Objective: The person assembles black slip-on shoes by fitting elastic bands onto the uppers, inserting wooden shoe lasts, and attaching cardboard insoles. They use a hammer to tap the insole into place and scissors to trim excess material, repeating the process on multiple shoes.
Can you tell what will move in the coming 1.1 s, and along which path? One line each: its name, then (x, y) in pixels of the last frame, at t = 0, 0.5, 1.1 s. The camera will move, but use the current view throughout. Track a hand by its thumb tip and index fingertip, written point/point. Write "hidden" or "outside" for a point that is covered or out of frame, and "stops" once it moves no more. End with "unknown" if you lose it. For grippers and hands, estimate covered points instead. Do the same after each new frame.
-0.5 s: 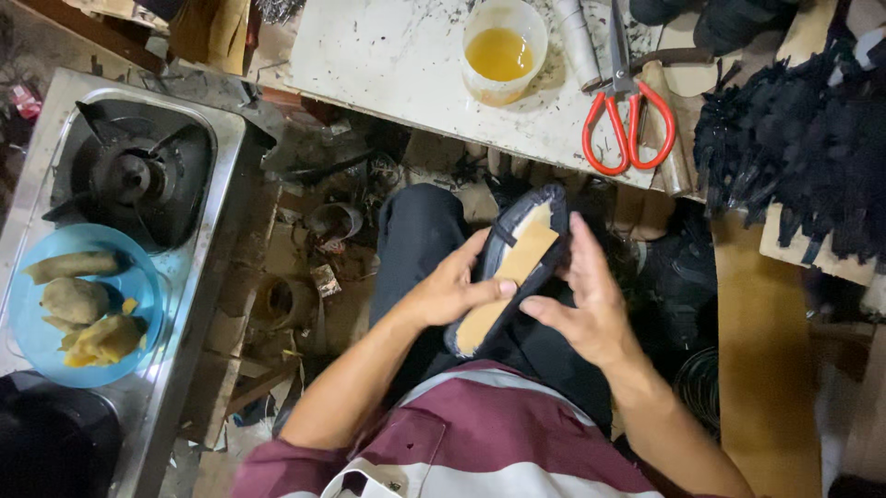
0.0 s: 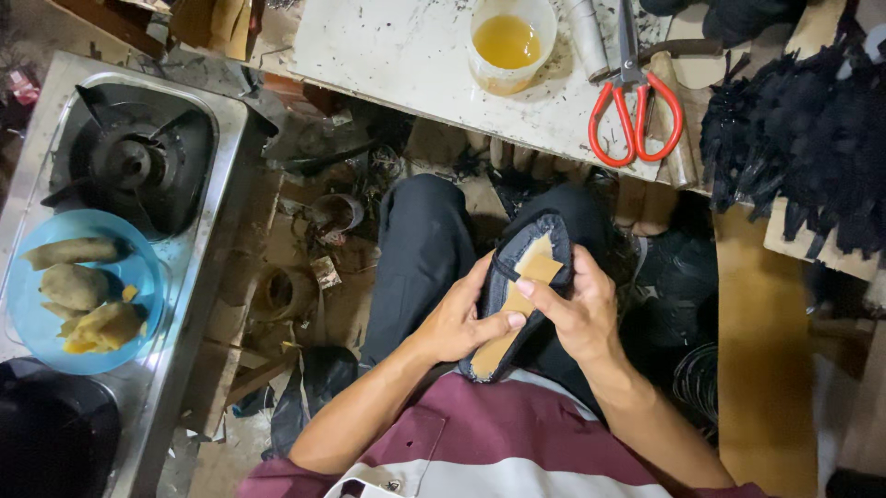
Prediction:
black shoe with cardboard insole strip: (521, 295) (519, 299) (434, 282)
left hand: (520, 322)/(513, 247) (516, 324)/(504, 253) (414, 258)/(444, 247)
right hand: (527, 282)/(536, 253) (538, 260)/(532, 261) (505, 113)/(532, 69)

